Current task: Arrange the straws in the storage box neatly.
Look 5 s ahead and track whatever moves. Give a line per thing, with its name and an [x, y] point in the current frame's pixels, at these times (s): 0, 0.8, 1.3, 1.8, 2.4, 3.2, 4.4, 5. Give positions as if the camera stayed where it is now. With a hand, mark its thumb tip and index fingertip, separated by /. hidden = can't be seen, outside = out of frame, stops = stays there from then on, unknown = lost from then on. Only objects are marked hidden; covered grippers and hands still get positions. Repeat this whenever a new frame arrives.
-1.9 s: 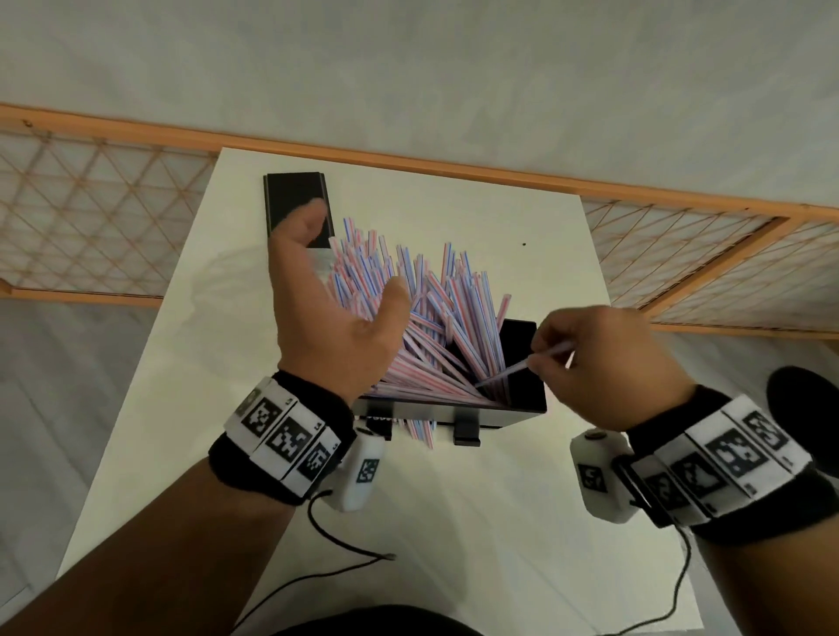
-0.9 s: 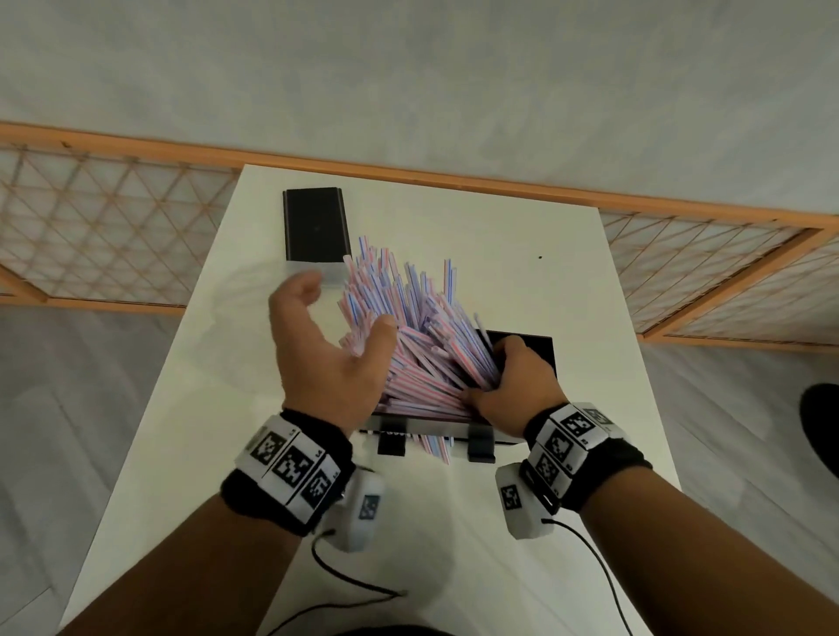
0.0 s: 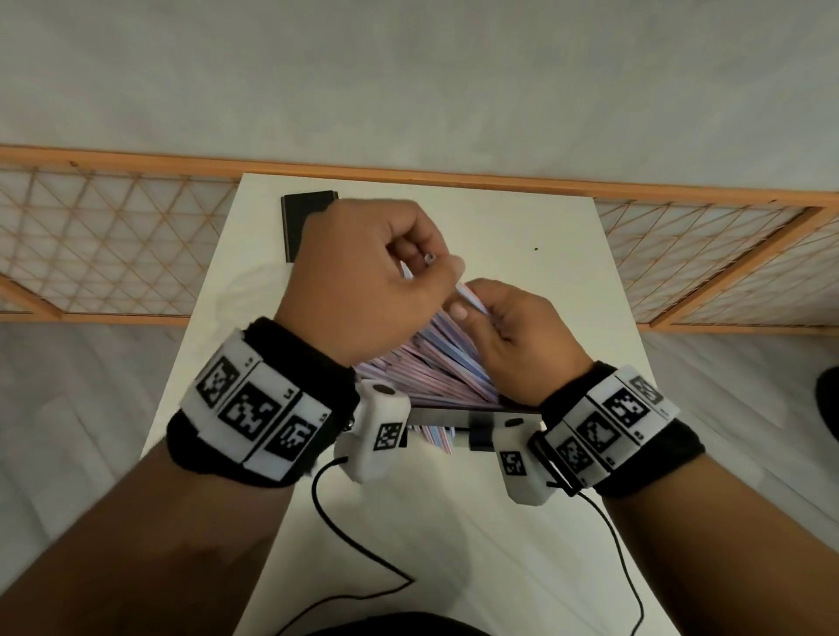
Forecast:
large bunch of pink and blue striped straws: [430, 361] [403, 332] [402, 321] [403, 331] [407, 330] [404, 329] [411, 325] [409, 324]
single striped straw: [461, 288] [482, 317] [482, 317] [482, 317] [482, 317] hidden hidden hidden
left hand: [463, 250]/[446, 255] [391, 366]/[361, 349] [397, 313]/[385, 325] [359, 301]/[336, 338] [348, 303]/[329, 309] stops
right hand: [456, 302]/[453, 319] [431, 389]/[477, 357] [432, 385]/[445, 351] [456, 380]/[496, 355] [464, 370]/[493, 370] [452, 351]/[454, 341] [442, 435]/[455, 415] [437, 428]/[447, 405]

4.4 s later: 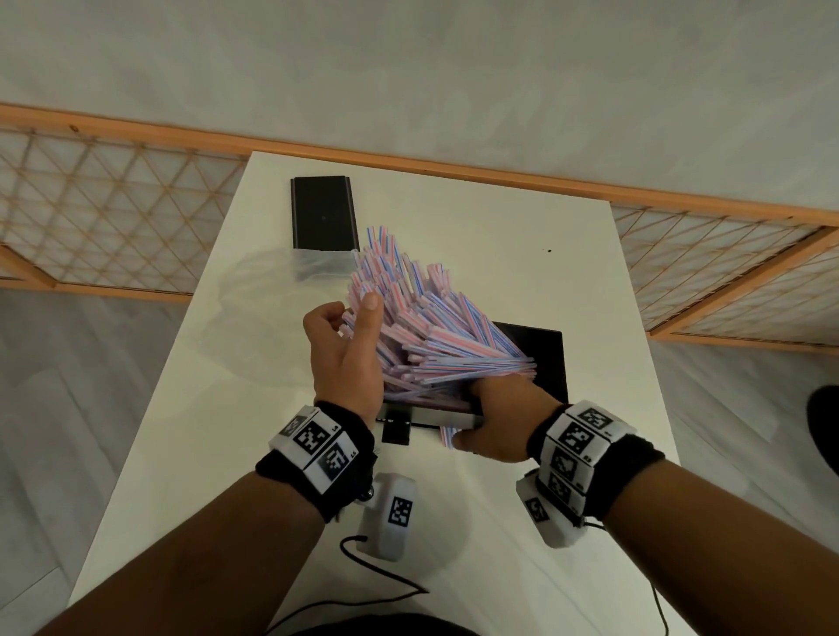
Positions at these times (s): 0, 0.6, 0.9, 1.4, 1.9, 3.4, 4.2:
left hand: [367, 303]/[347, 308] [366, 305]/[346, 306] [367, 306]/[347, 306] [364, 305]/[342, 306] [376, 299]/[350, 309] [427, 332]/[355, 307] [404, 314]/[362, 312]
right hand: [449, 439]/[463, 419] [444, 431]/[455, 408] [435, 422]/[454, 404] [420, 399]/[454, 393] [423, 420]/[447, 401] [420, 419]/[454, 400] [432, 443]/[426, 407]

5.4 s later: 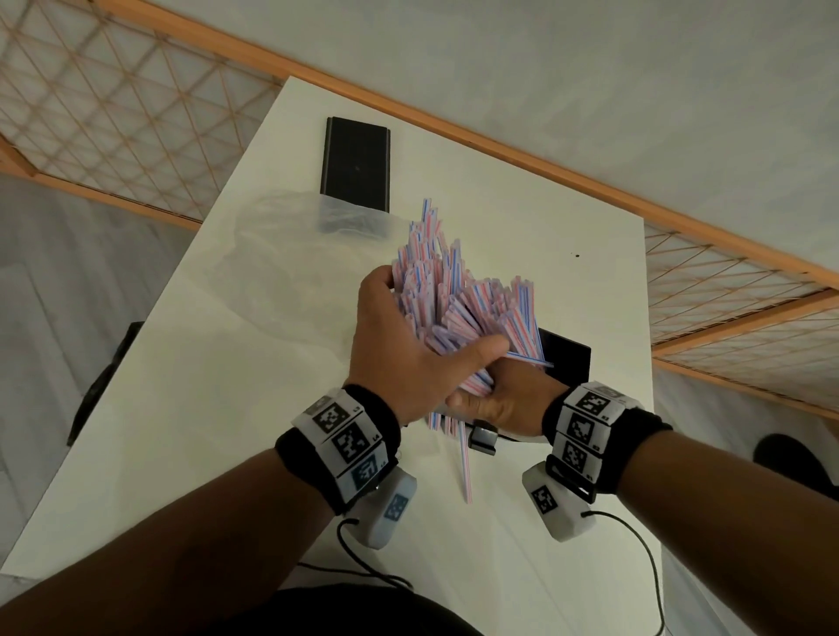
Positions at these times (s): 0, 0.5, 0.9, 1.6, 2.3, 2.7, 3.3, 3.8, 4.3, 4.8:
large bunch of pink and blue striped straws: [459, 302] [463, 307] [460, 306] [465, 288] [472, 303] [477, 311] [474, 314] [471, 313] [463, 303] [469, 305]
left hand: [495, 342]/[415, 276] [461, 320]/[400, 287] [460, 307]/[402, 290] [485, 304]/[404, 256] [443, 177]/[405, 126] [444, 181]/[486, 162] [411, 245]/[376, 225] [410, 279]/[383, 263] [424, 285]/[392, 274] [427, 282]/[396, 275]
right hand: [438, 395]/[437, 356] [458, 416]/[488, 401] [438, 416]/[465, 402] [436, 367]/[439, 350] [448, 356]/[487, 365] [443, 349]/[481, 367] [464, 387]/[495, 359] [457, 419]/[478, 408] [434, 422]/[451, 395] [425, 414]/[454, 393]

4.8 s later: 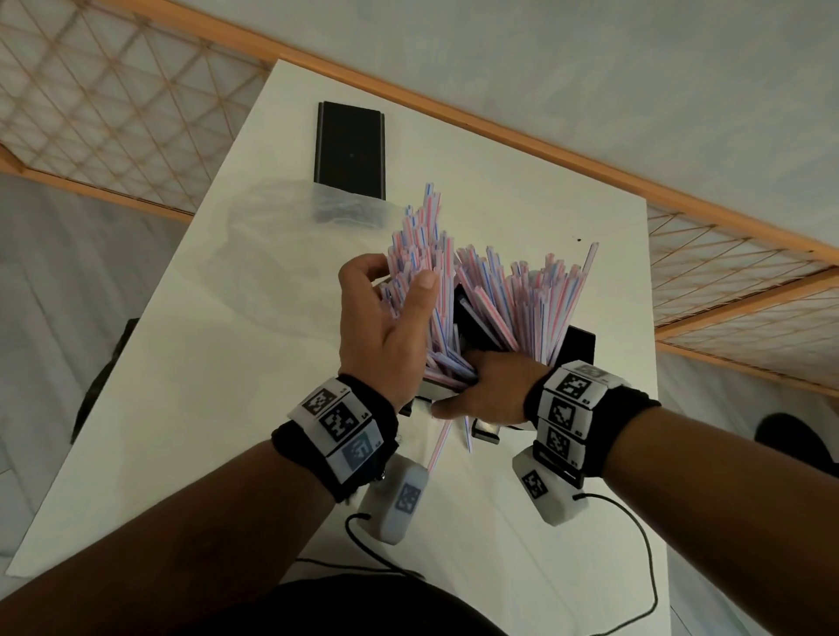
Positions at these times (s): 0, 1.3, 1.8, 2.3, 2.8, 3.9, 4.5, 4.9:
left hand: [425, 271]/[394, 264] [428, 275]/[401, 271] [447, 278]/[398, 265] [423, 256]/[390, 249] [402, 246]/[379, 249] [463, 245]/[398, 214] [428, 269]/[390, 252] [442, 270]/[399, 256]
right hand: [427, 406]/[456, 383] [438, 409]/[455, 357] [429, 386]/[458, 362] [425, 350]/[448, 338] [440, 397]/[470, 360] [436, 359]/[466, 363] [434, 412]/[466, 377] [429, 434]/[462, 400]

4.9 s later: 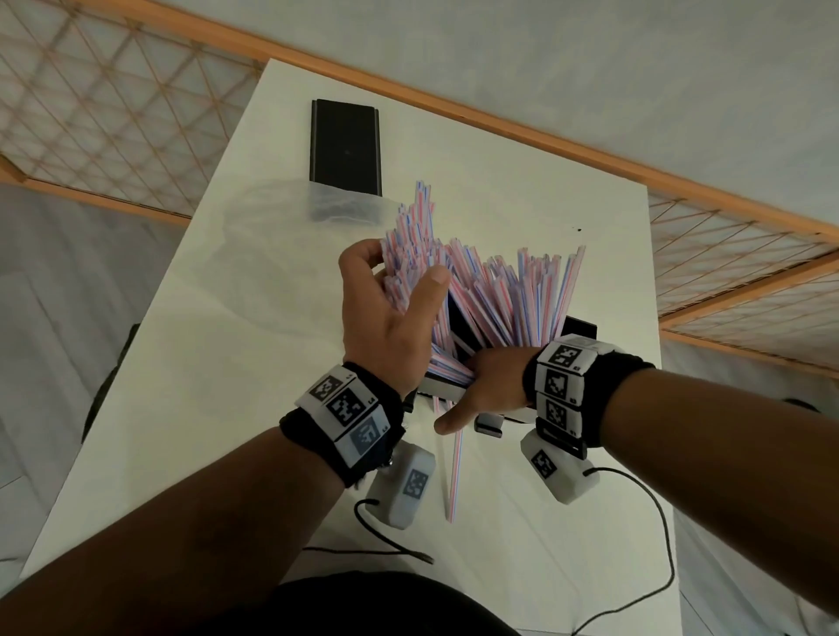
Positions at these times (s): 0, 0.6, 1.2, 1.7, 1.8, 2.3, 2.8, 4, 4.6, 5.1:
large bunch of pink and blue striped straws: [469, 291] [470, 291] [469, 289] [472, 288] [475, 288] [477, 294] [473, 297] [466, 283] [486, 308] [489, 320]
small bunch of striped straws: [454, 469] [454, 469] [454, 469] [454, 469] [454, 469] [454, 469] [454, 469] [454, 469] [454, 469] [478, 439]
left hand: [437, 265]/[394, 253] [435, 265]/[395, 255] [450, 258]/[397, 244] [490, 289]/[399, 228] [478, 274]/[397, 230] [460, 253]/[377, 207] [385, 249]/[374, 233] [458, 281]/[384, 234] [444, 266]/[389, 237] [446, 280]/[395, 248]
right hand: [431, 430]/[464, 394] [438, 428]/[470, 398] [415, 389]/[444, 373] [433, 393]/[471, 391] [428, 385]/[446, 382] [425, 382]/[458, 361] [449, 399]/[466, 374] [450, 387]/[464, 331] [511, 408]/[523, 410] [456, 423]/[467, 415]

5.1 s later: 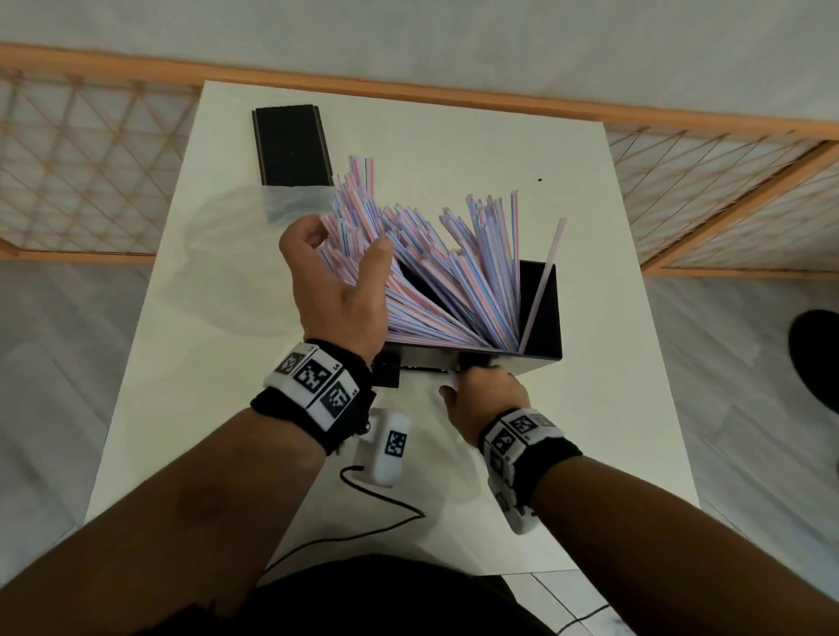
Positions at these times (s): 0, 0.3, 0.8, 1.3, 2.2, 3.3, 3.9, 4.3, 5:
large bunch of pink and blue striped straws: [433, 273] [434, 271] [434, 271] [409, 266] [413, 259] [419, 256] [415, 252] [408, 249] [415, 262]
small bunch of striped straws: [457, 391] [452, 379] [466, 327] [499, 208] hidden hidden hidden hidden hidden
left hand: [376, 241]/[331, 225] [373, 240]/[329, 226] [374, 243]/[332, 229] [334, 223]/[322, 226] [334, 227]/[324, 229] [336, 231]/[322, 227] [340, 228]/[330, 233] [367, 220]/[326, 222] [321, 227]/[316, 224]
right hand: [441, 386]/[453, 378] [449, 388]/[458, 388] [467, 460]/[470, 460] [473, 246]/[475, 261] [457, 322]/[472, 329] [398, 365]/[440, 352] [410, 379]/[422, 328] [379, 361]/[404, 328] [416, 365]/[428, 352]

